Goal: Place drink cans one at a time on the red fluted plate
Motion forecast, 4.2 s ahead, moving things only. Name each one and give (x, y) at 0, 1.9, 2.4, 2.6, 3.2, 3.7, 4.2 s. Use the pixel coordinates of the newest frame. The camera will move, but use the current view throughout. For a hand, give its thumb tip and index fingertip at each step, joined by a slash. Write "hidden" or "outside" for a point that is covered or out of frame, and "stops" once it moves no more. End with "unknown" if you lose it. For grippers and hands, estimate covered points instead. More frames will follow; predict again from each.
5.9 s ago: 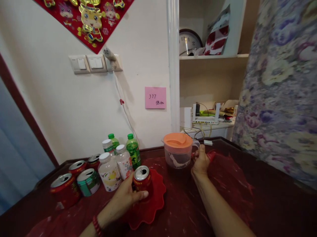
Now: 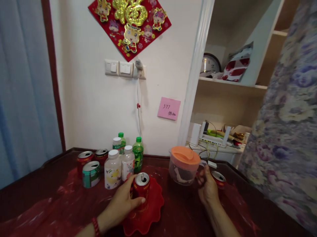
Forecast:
clear pitcher with orange lid: (184, 167) (178, 179) (173, 183) stops
left hand: (143, 197)/(142, 175) (146, 211)/(144, 182) (147, 212)/(145, 182) stops
right hand: (206, 165)/(201, 174) (194, 156)/(198, 161) (188, 157)/(192, 166) (187, 158)/(190, 164) (185, 159)/(189, 165) (185, 160)/(192, 169) (187, 159)/(192, 167)

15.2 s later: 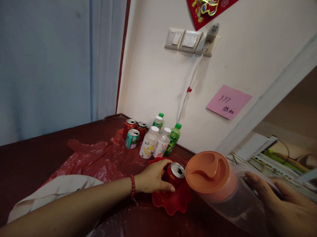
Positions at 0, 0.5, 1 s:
clear pitcher with orange lid: (219, 190) (217, 180) (216, 172)
left hand: (176, 196)/(176, 166) (177, 194)/(177, 165) (177, 188)/(177, 164)

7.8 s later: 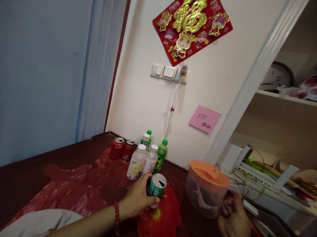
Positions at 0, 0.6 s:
clear pitcher with orange lid: (207, 189) (214, 195)
teal drink can: (157, 188) (157, 195)
left hand: (156, 201)/(155, 179) (157, 212)/(159, 184)
right hand: (234, 190)/(233, 205) (243, 188)/(243, 195)

